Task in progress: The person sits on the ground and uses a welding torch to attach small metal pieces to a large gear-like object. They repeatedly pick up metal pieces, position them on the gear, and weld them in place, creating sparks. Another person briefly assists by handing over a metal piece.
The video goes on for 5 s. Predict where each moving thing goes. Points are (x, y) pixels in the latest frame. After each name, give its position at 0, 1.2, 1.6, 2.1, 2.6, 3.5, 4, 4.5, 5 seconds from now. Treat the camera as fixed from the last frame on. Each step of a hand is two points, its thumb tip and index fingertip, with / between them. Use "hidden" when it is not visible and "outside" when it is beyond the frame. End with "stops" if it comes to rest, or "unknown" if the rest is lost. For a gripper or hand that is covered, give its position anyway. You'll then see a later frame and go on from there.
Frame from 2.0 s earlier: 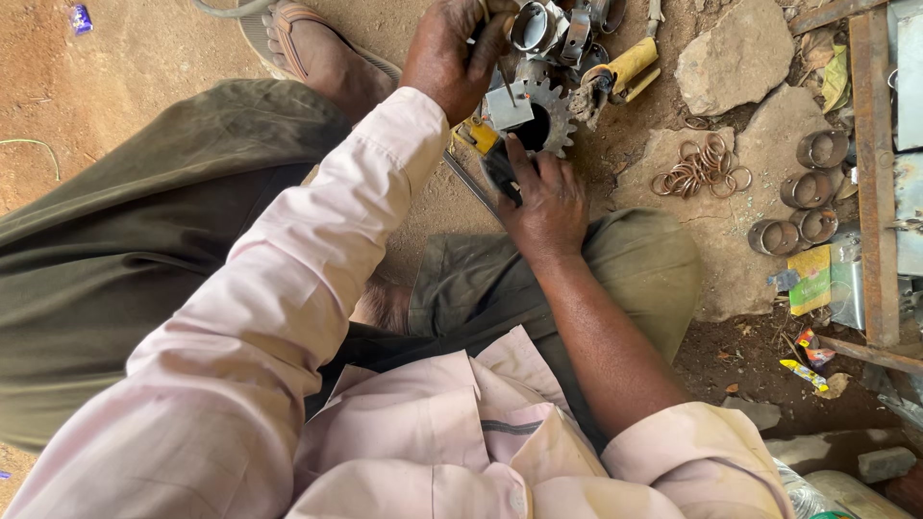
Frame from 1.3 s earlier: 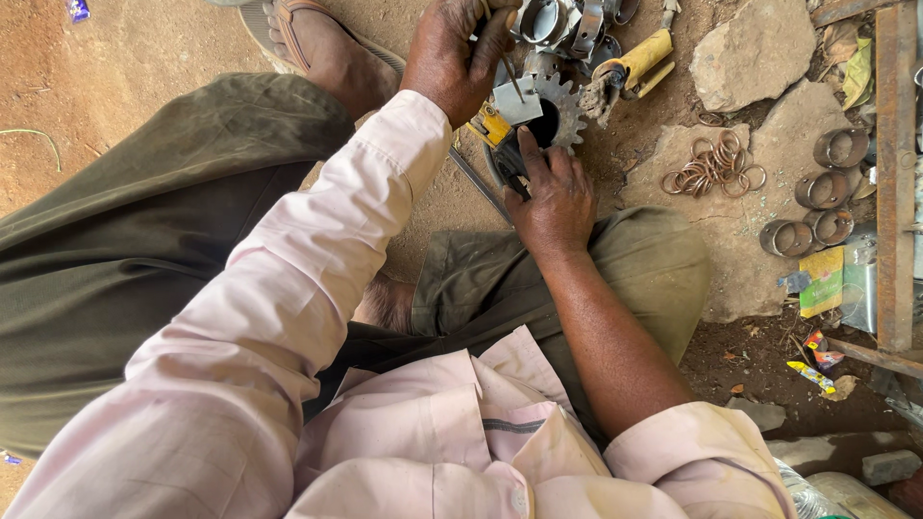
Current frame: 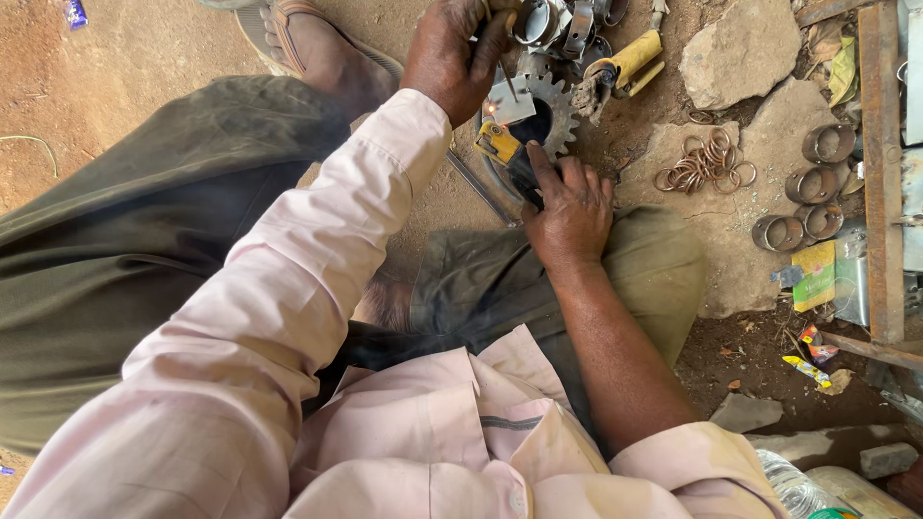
yellow and black electrode holder: (513, 159) (518, 166) (593, 130) (506, 84) (490, 82) (551, 65) (738, 273) (741, 250) (771, 398)
thin welding rod: (506, 78) hidden (497, 77) (460, 87) (457, 78) (466, 78) (457, 41) outside hidden
grey welding cable: (477, 185) (477, 185) (477, 185) (477, 185) (477, 185) (477, 185) (477, 185) (477, 185) (481, 162)
square metal plate on a ring: (511, 101) (511, 101) (511, 101) (511, 101) (511, 101) (511, 101) (511, 101) outside outside
left hand: (510, 19)/(517, 11) (506, 22)/(511, 13) (494, 33)/(500, 17) (476, 76)/(478, 62) (469, 76)/(479, 59) (468, 70)/(475, 51) (473, 30)/(478, 25) outside (475, 60)/(475, 62)
right hand: (532, 206)/(535, 144) (531, 202)/(537, 137) (582, 158)/(606, 116) (523, 141)/(552, 96) (513, 138)/(533, 95) (575, 110)/(618, 70) (738, 264)/(714, 219) (728, 241)/(696, 204) (688, 316)/(599, 270)

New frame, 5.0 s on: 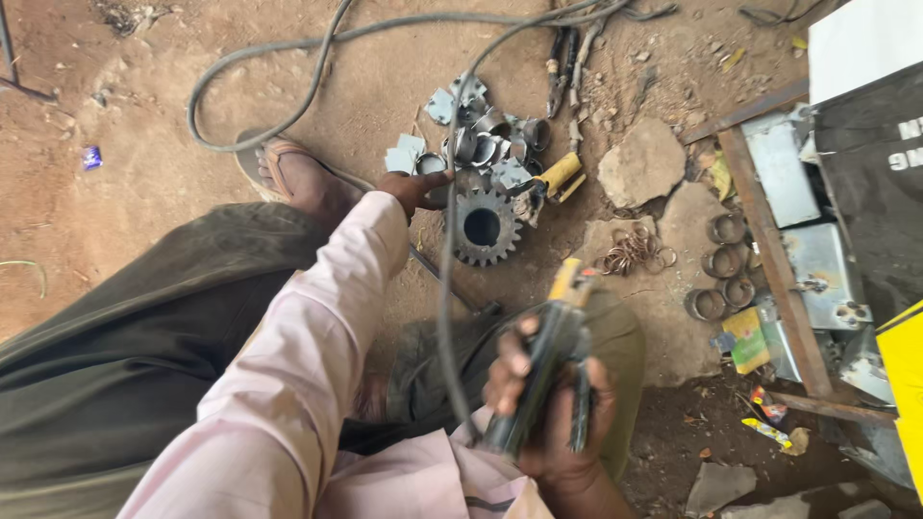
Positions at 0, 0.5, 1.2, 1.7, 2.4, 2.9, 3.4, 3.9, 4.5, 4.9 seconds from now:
yellow and black electrode holder: (545, 353) (560, 304) (425, 297) (445, 239) (421, 257) (491, 286) (511, 312) stops
thin welding rod: hidden hidden hidden hidden hidden hidden (367, 222) (403, 270) (450, 333) (435, 336)
grey welding cable: (447, 259) (315, 137) (178, 275) (224, 109) (325, 166) (353, 222) (354, 212) stops
short steel pipe ring: (705, 304) (705, 304) (705, 304) (705, 304) (705, 304) (705, 304) (716, 295) (690, 276) (476, 395) (439, 414)
left hand: (440, 182)/(441, 183) (279, 10)/(292, 8) (71, 211)/(79, 211) (198, 69)/(200, 67) (282, 51)/(283, 66) (403, 96)/(418, 117) (372, 165)/(400, 178) (482, 264)/(490, 242) (489, 345)/(508, 294) (473, 347)/(493, 297)
right hand: (601, 366)/(533, 335) (585, 311)/(540, 255) (450, 277)/(420, 263) (451, 238)/(449, 208) (404, 250)/(405, 258) (463, 252)/(468, 267) (696, 284)/(751, 315) (645, 287)/(683, 271) (516, 363)/(524, 296) (519, 348)/(524, 285)

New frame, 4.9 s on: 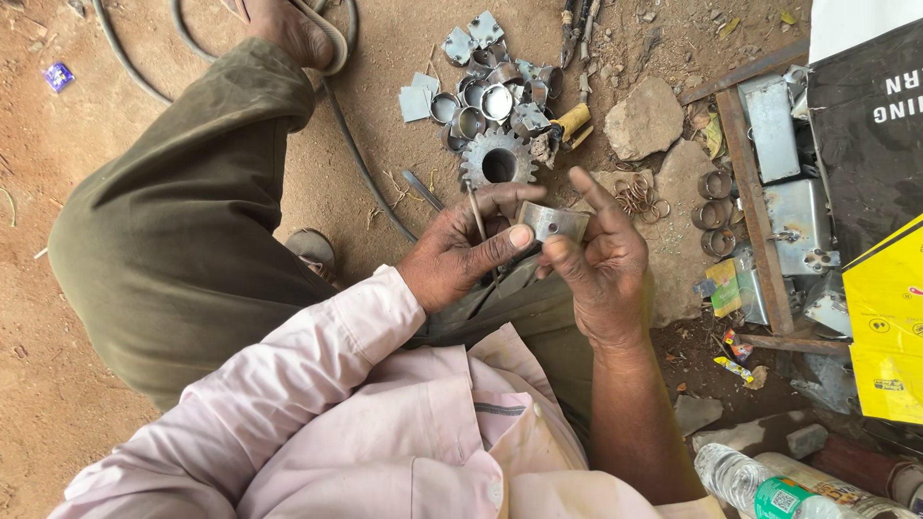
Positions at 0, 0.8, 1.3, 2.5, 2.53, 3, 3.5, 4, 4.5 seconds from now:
thin welding rod: (480, 231) (481, 267) (480, 262) (469, 259) (468, 259) (357, 156) (352, 131) (348, 129) (391, 128)
short steel pipe ring: (551, 225) (520, 210) (514, 204) (479, 190) (477, 184) (471, 129) (468, 109) (468, 109) hidden
square metal plate: (414, 102) (414, 102) (414, 102) (414, 102) (414, 102) (414, 102) (414, 102) (433, 120) (455, 140)
left hand: (521, 238)/(535, 198) (498, 213)/(507, 230) (498, 210)/(508, 234) (475, 202)/(486, 223) (468, 200)/(482, 220) (322, 105)/(360, 98) (320, 82)/(361, 80) (320, 89)/(358, 84) (418, 111)/(414, 117)
right hand: (563, 242)/(563, 192) (584, 211)/(547, 220) (579, 205)/(545, 215) (483, 221)/(499, 186) (482, 214)/(499, 180) (475, 163)/(493, 130) (436, 127)/(434, 91) (415, 116)/(411, 107) (474, 151)/(471, 132)

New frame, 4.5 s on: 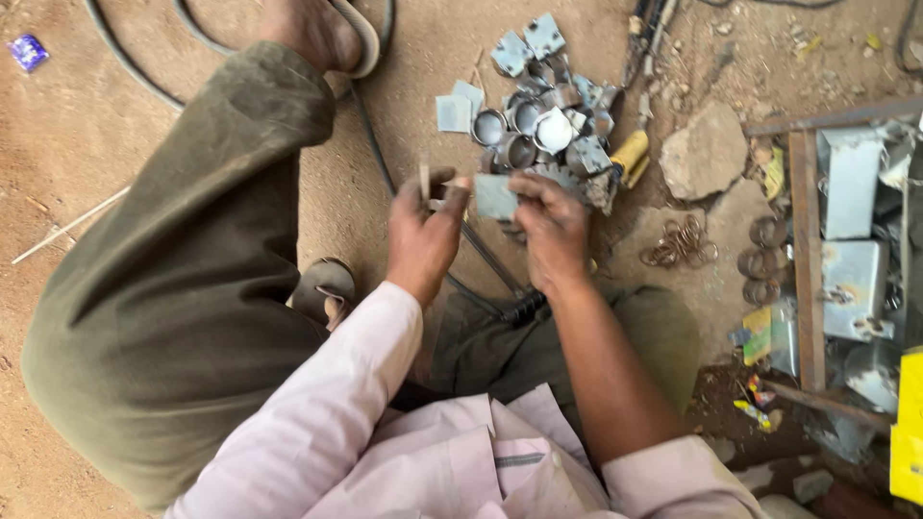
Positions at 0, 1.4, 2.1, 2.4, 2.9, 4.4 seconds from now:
yellow and black electrode holder: (528, 306) (528, 306) (528, 306) (528, 306) (528, 306) (579, 233)
thin welding rod: (425, 195) (486, 174) (482, 175) (481, 175) (475, 144) (538, 182)
square metal plate: (496, 196) (528, 194) (529, 192) (528, 193) (536, 192) (536, 192)
left hand: (463, 182)/(453, 176) (512, 193)/(508, 193) (513, 187)/(509, 190) (512, 189)/(510, 189) (469, 81)/(481, 85) (537, 173)/(541, 170)
right hand: (517, 210)/(516, 187) (548, 202)/(548, 194) (548, 201)/(547, 191) (548, 201)/(547, 191) (587, 283)/(589, 280) (537, 272)/(554, 263)

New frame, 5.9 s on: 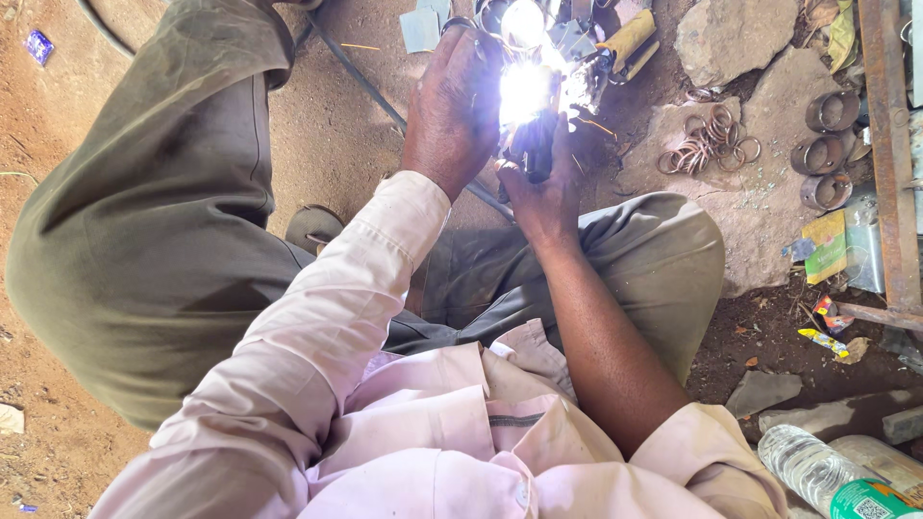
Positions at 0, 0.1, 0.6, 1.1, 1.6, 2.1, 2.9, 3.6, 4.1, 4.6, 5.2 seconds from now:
yellow and black electrode holder: (538, 141) (538, 143) (597, 133) (479, 154) (488, 148) (490, 148) (491, 151) (524, 159) (522, 160) (525, 161) (554, 104)
thin welding rod: hidden hidden (485, 62) (514, 51) (513, 44) (515, 49) (510, 50) (513, 65) (513, 71) (498, 71) (477, 69)
left hand: (487, 74)/(494, 46) (488, 73)/(494, 52) (485, 51)/(485, 52) (520, 15)/(519, 17) (512, 24)/(514, 24) (518, 21)/(517, 24) (515, 22)/(516, 18) (521, 21)/(518, 27) (519, 25)/(519, 23) (518, 28)/(515, 23) (469, 54)/(471, 54)
right hand: (498, 169)/(565, 115) (498, 167)/(565, 111) (563, 159)/(607, 112) (468, 207)/(507, 143) (480, 195)/(517, 152) (478, 198)/(517, 156) (470, 195)/(516, 157) (498, 187)/(519, 179) (495, 189)/(520, 178) (494, 190)/(520, 178) (522, 149)/(554, 95)

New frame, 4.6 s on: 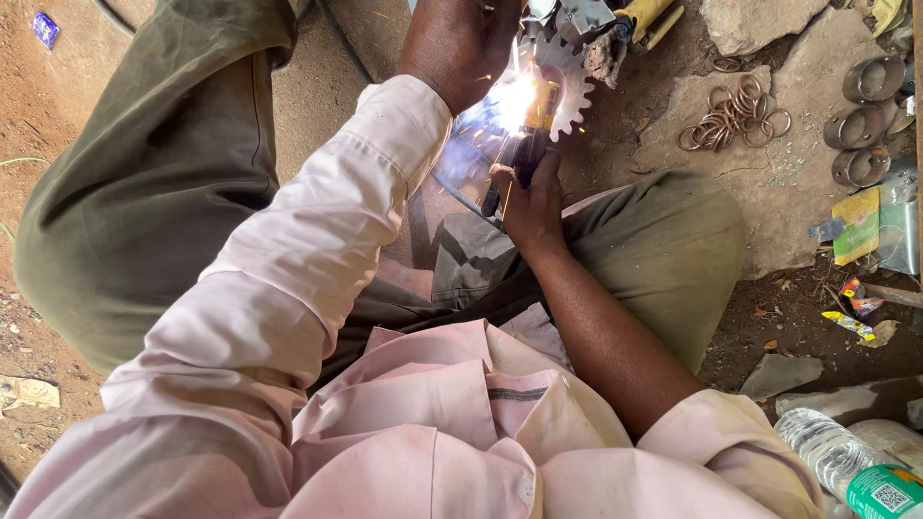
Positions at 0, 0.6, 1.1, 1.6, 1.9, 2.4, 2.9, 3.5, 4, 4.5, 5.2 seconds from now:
yellow and black electrode holder: (529, 141) (559, 79) (518, 80) (526, 87) (519, 79) (586, 59) (612, 92) (608, 99) (604, 102) (607, 124) (574, 100)
thin welding rod: (497, 43) (474, 41) (437, 48) (443, 50) (447, 51) (448, 52) (445, 27) outside outside outside outside
square metal plate: (514, 74) (514, 74) (514, 74) (514, 74) (514, 74) (514, 74) (514, 74) (514, 74) (514, 74) outside outside
left hand: outside (465, 26)/(467, 25) (449, 49)/(442, 49) (450, 60)/(443, 49) (447, 57)/(443, 47) (450, 50)/(446, 44) (454, 36)/(455, 30) outside outside outside outside
right hand: (498, 171)/(525, 158) (525, 128)/(558, 69) (499, 127)/(527, 75) (499, 127)/(535, 68) (498, 127)/(526, 73) (558, 98)/(601, 55) (592, 126)/(602, 96) (611, 128)/(595, 85) (573, 124)/(588, 93) (578, 156)/(592, 104) (536, 145)/(551, 110)

